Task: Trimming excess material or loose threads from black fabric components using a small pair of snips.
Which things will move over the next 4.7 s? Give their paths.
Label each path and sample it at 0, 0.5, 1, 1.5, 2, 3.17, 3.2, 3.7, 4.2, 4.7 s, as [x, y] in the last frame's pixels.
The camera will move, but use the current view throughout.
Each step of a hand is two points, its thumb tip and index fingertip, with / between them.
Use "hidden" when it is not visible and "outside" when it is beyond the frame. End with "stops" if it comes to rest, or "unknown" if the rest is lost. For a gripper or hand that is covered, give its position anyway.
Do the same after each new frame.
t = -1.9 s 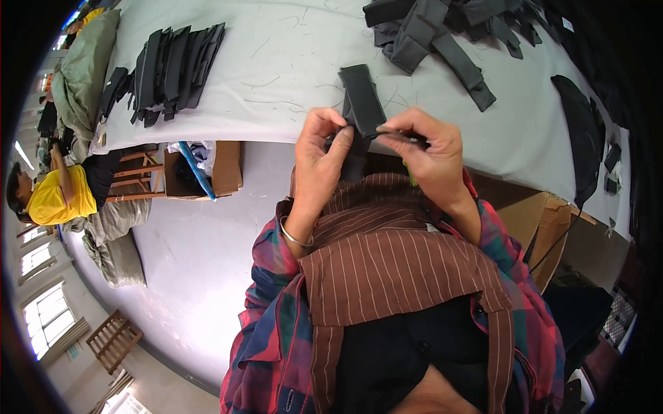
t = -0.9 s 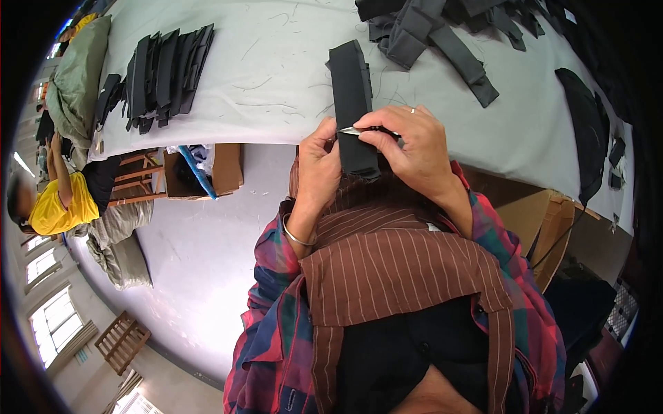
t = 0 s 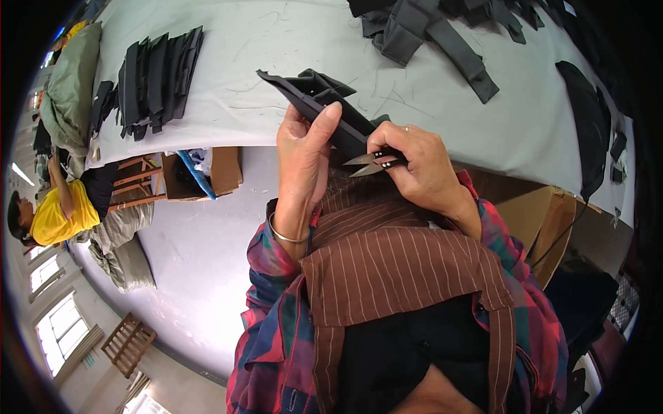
black fabric strap: [329, 112] [326, 106] [319, 98] [319, 97] [321, 96] [321, 98] [324, 98] [328, 107] [319, 122] [294, 137]
thread snips with green cord: [379, 161] [400, 119] [396, 116] [397, 113] [393, 114] [390, 133] [390, 134] [380, 137] [360, 140] [337, 138]
left hand: [328, 104]/[326, 92] [303, 105]/[303, 95] [328, 113]/[304, 89] [345, 125]/[305, 90] [345, 121]/[311, 91] [309, 111]/[300, 91] [309, 108]/[300, 92] [314, 114]/[304, 102] [297, 143]/[298, 102] [304, 156]/[257, 116]
right hand: [389, 161]/[379, 150] [394, 132]/[393, 108] [391, 121]/[392, 108] [391, 116]/[394, 104] [394, 118]/[394, 108] [369, 131]/[366, 128] [368, 133]/[365, 130] [367, 141]/[364, 136] [359, 144]/[357, 139] [353, 145]/[352, 139]

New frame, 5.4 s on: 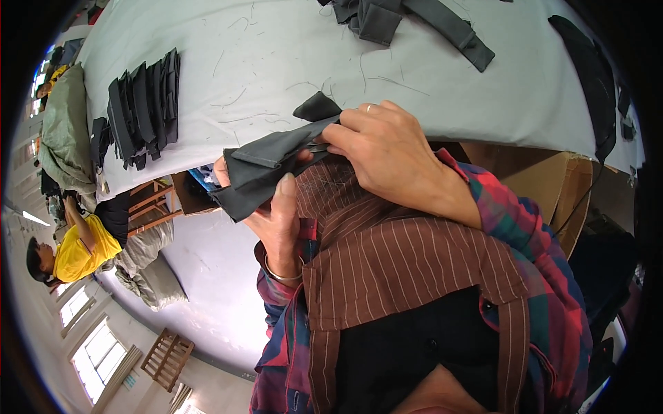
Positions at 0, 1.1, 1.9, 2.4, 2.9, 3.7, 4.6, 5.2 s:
black fabric strap: [280, 153] [329, 143] [343, 157] [341, 165] [339, 167] [345, 175] [355, 175] [357, 175]
thread snips with green cord: [323, 148] [351, 98] [342, 77] [371, 110] [353, 147] [364, 161] [365, 158] [371, 157]
left hand: [283, 174]/[265, 140] [308, 118]/[297, 97] [341, 138]/[319, 94] [331, 143]/[343, 139] [329, 145]/[342, 140] [349, 178]/[336, 142] [364, 190]/[345, 136] [370, 189]/[350, 137]
right hand: [348, 147]/[339, 143] [361, 103]/[346, 89] [346, 79]/[340, 73] [369, 118]/[357, 109] [352, 149]/[350, 141] [366, 162]/[366, 158] [363, 160]/[365, 154] [372, 157]/[375, 149]

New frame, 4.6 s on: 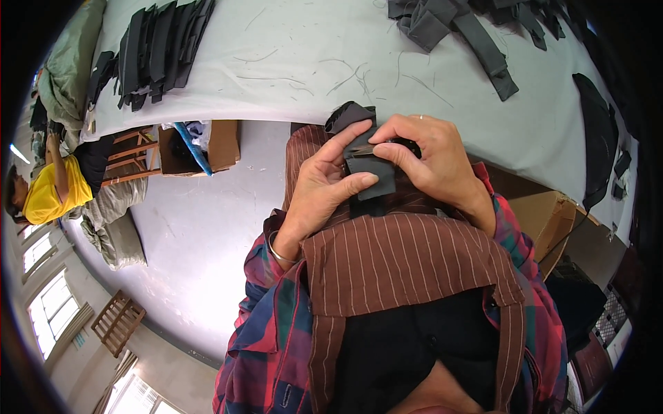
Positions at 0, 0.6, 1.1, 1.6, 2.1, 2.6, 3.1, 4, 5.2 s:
black fabric strap: [367, 162] [369, 163] [354, 159] [353, 159] [352, 161] [350, 166] [343, 169] [335, 175] [381, 111]
thread snips with green cord: [383, 148] [389, 148] [403, 145] [400, 146] [398, 150] [395, 155] [411, 139] [444, 115] [447, 58]
left hand: [374, 178]/[365, 123] [379, 179]/[370, 125] [356, 175]/[359, 127] [354, 176]/[359, 129] [353, 178]/[358, 131] [350, 182]/[358, 133] [275, 149]/[342, 131] [311, 164]/[305, 132] [364, 138]/[365, 129]
right hand: [381, 149]/[384, 144] [390, 148]/[393, 142] [404, 149]/[404, 139] [399, 145]/[403, 143] unknown

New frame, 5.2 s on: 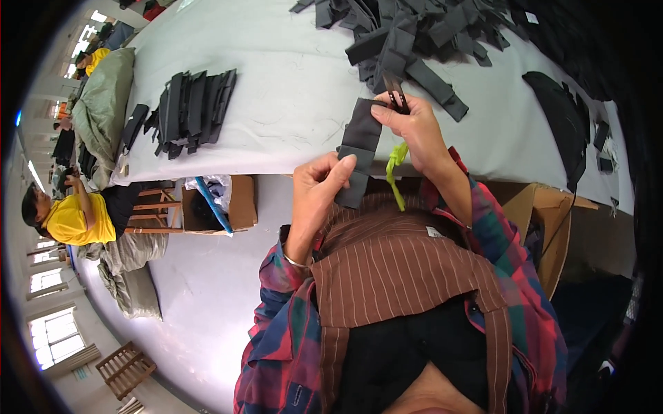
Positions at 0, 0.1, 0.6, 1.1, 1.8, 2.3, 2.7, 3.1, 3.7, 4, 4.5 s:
black fabric strap: [359, 147] [356, 142] [332, 137] [329, 112] [322, 107] [328, 110] [331, 122] [342, 123] [329, 117] [328, 123] [307, 92]
thread snips with green cord: [397, 99] [396, 94] [359, 123] [375, 66] [360, 64] [358, 69] [373, 71] [362, 73] [362, 70] [353, 78] [377, 71]
left hand: [350, 168]/[351, 162] [352, 152]/[348, 135] [313, 116]/[328, 116] [316, 88]/[327, 96] [312, 82]/[320, 93] [316, 87]/[325, 97] [305, 88]/[322, 94] [313, 92]/[330, 97] [305, 93]/[319, 99] [307, 97]/[319, 104] [302, 113]/[286, 99]
right hand: [373, 110]/[371, 105] [367, 108]/[366, 104] [353, 126]/[341, 118] [370, 80]/[362, 60] [367, 68]/[352, 55] [366, 71]/[355, 61] [365, 84]/[361, 64] [356, 83]/[353, 65] [358, 81]/[355, 62] [357, 85]/[354, 69] [373, 76]/[370, 66]

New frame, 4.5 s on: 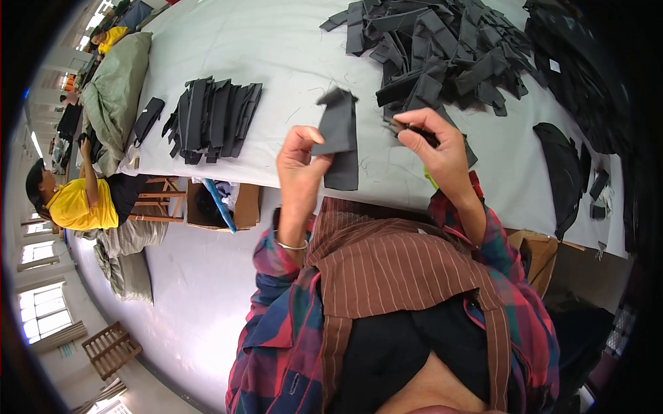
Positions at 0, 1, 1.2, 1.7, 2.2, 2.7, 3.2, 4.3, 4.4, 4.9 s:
black fabric strap: [339, 137] [330, 133] [331, 132] [328, 135] [330, 149] [341, 130] [347, 129] [351, 131] [352, 133] [358, 136]
thread snips with green cord: [406, 129] [374, 161] [368, 163] [360, 164] [346, 148] [351, 163] [404, 141] [379, 144] [376, 146] [393, 118]
left hand: [331, 154]/[319, 143] [335, 159]/[322, 157] [338, 161]/[321, 157] [339, 163]/[322, 160] [321, 165]/[303, 151] [312, 151]/[319, 138] [355, 148]/[349, 137] [360, 160]/[359, 148] [362, 162]/[362, 151] [367, 169]/[364, 156]
right hand: [402, 135]/[401, 122] [365, 172]/[372, 158] [360, 172]/[369, 161] [355, 172]/[367, 163] [335, 160]/[337, 150] [355, 170]/[353, 161] [394, 152]/[393, 136] [373, 150]/[377, 140] [367, 153]/[371, 143] [379, 126]/[383, 108]

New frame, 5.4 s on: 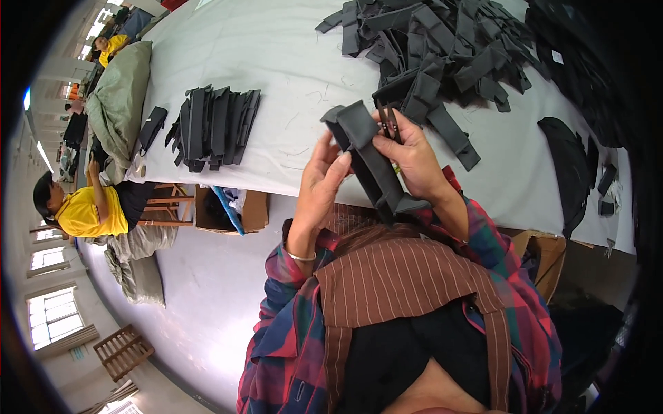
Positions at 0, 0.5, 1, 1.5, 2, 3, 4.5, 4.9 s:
black fabric strap: [371, 164] [350, 171] [350, 175] [352, 179] stops
thread snips with green cord: [391, 124] [381, 152] [402, 159] [380, 184] [380, 184] [377, 184] hidden hidden
left hand: [346, 152]/[341, 129] [353, 159]/[343, 145] [357, 162]/[347, 153] [355, 164]/[348, 153] stops
right hand: [373, 137]/[367, 121] [364, 170]/[361, 148] [393, 169]/[393, 152] [381, 188]/[383, 181] [384, 187]/[384, 181] [384, 186]/[386, 182] [371, 188]/[376, 186] [369, 189]/[375, 187]

